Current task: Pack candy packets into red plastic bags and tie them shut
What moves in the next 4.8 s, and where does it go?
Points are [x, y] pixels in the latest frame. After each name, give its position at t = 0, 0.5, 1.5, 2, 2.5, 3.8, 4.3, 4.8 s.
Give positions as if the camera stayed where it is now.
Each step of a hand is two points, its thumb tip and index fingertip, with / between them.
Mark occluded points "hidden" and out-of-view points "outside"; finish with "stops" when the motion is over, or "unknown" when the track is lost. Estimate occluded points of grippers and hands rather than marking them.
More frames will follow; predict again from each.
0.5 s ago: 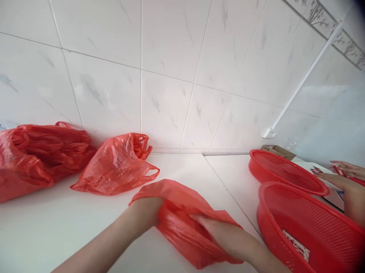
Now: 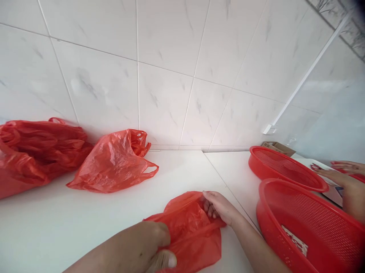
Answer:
red plastic bag: [189, 231] [182, 230] [183, 217] [183, 218] [185, 217] [188, 211] stops
handful of red and white candy packets: [295, 240] [295, 240] hidden hidden [269, 194] [176, 208] stops
left hand: [167, 257]/[160, 266] [155, 216]/[168, 212] [160, 205]/[162, 200] [160, 206]/[162, 199] [160, 206]/[162, 198] [153, 210]/[165, 191] [153, 209]/[164, 191] [155, 207]/[157, 186]
right hand: [203, 191]/[203, 202] [196, 234]/[196, 198] unknown

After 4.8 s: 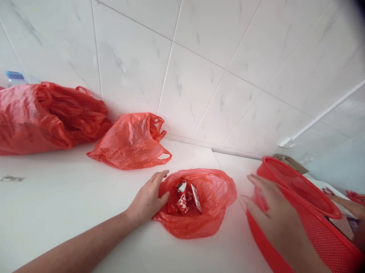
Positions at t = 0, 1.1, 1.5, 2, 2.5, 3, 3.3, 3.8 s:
red plastic bag: [195, 203] [207, 197] [201, 194] [212, 193] [218, 223] [208, 214] [207, 211] [203, 209]
left hand: [166, 192]/[169, 173] [164, 142]/[168, 129] [174, 163]/[172, 150] [215, 138]/[221, 121] [239, 178]/[257, 166] [206, 177]/[210, 183] [205, 178]/[209, 180] [208, 182]/[208, 185]
right hand: [239, 193]/[244, 174] [271, 176]/[265, 175] [262, 163]/[255, 161] [276, 162]/[262, 171] [220, 178]/[221, 199] [231, 166]/[207, 167] [239, 165]/[212, 166] [211, 179]/[206, 173]

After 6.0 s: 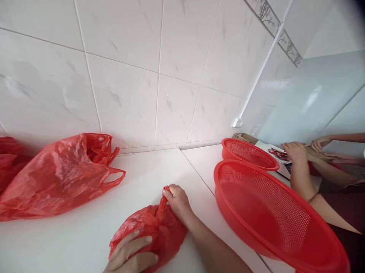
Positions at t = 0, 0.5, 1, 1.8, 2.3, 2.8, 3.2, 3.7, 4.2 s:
red plastic bag: [153, 231] [143, 249] outside hidden hidden hidden hidden hidden hidden
red plastic bag: hidden hidden hidden hidden [109, 172] [129, 178] [142, 181] [134, 202] [126, 192]
small red bag stuffed with spare bags: [63, 178] [63, 178] [63, 178] [69, 171] [78, 166] [77, 164] [72, 165] [66, 173] [66, 173]
right hand: [164, 190]/[169, 199] [168, 189]/[157, 204] [154, 197]/[151, 201] [104, 189]/[99, 172] [126, 165]/[122, 169] unknown

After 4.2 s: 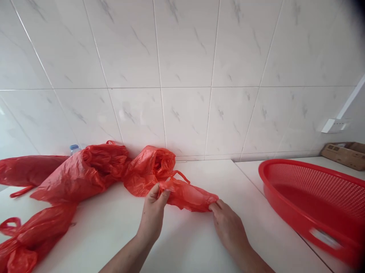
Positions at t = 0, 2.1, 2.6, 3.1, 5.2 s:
red plastic bag: [188, 196] [223, 227] [195, 224] [206, 236] [209, 229]
left hand: [169, 188]/[172, 192] outside unknown

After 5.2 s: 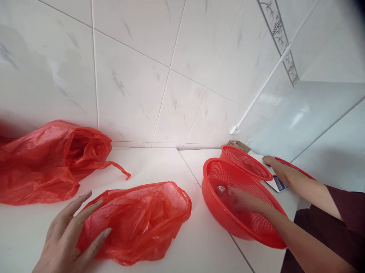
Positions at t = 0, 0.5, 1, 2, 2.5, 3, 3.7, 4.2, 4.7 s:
red plastic bag: [140, 222] [140, 222] [146, 222] [141, 219] [140, 220] [140, 220] [143, 221] [136, 229] [121, 215]
handful of red candy packets: hidden hidden [219, 167] [143, 211] [143, 211] [143, 211] [143, 211] [136, 208] hidden
single small candy packet: hidden hidden [227, 201] hidden hidden [208, 167] [141, 217] hidden hidden
left hand: [104, 222]/[101, 199] [106, 222]/[108, 201] [109, 223]/[112, 199] [106, 222]/[105, 194] [107, 221]/[105, 194] [106, 222]/[106, 193] [100, 227]/[100, 196] [72, 202]/[82, 200] [51, 115]/[52, 83]

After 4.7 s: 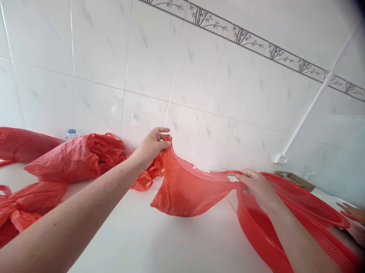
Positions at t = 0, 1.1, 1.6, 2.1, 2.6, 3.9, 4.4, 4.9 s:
red plastic bag: [187, 188] [187, 205] [182, 209] [181, 217] [180, 216] [187, 224] [197, 223] [197, 230]
left hand: [173, 143]/[171, 133] [172, 186]/[174, 186] [171, 194]/[173, 192] [186, 196]/[185, 195] [180, 190]/[184, 203] [183, 205]/[189, 204] [189, 223]/[197, 221] unknown
right hand: [237, 175]/[245, 182] [205, 183]/[200, 181] [200, 184]/[187, 192] [183, 194]/[178, 200] [184, 196]/[180, 199] [186, 204]/[182, 201] [196, 195]/[197, 195] [198, 193]/[198, 198]

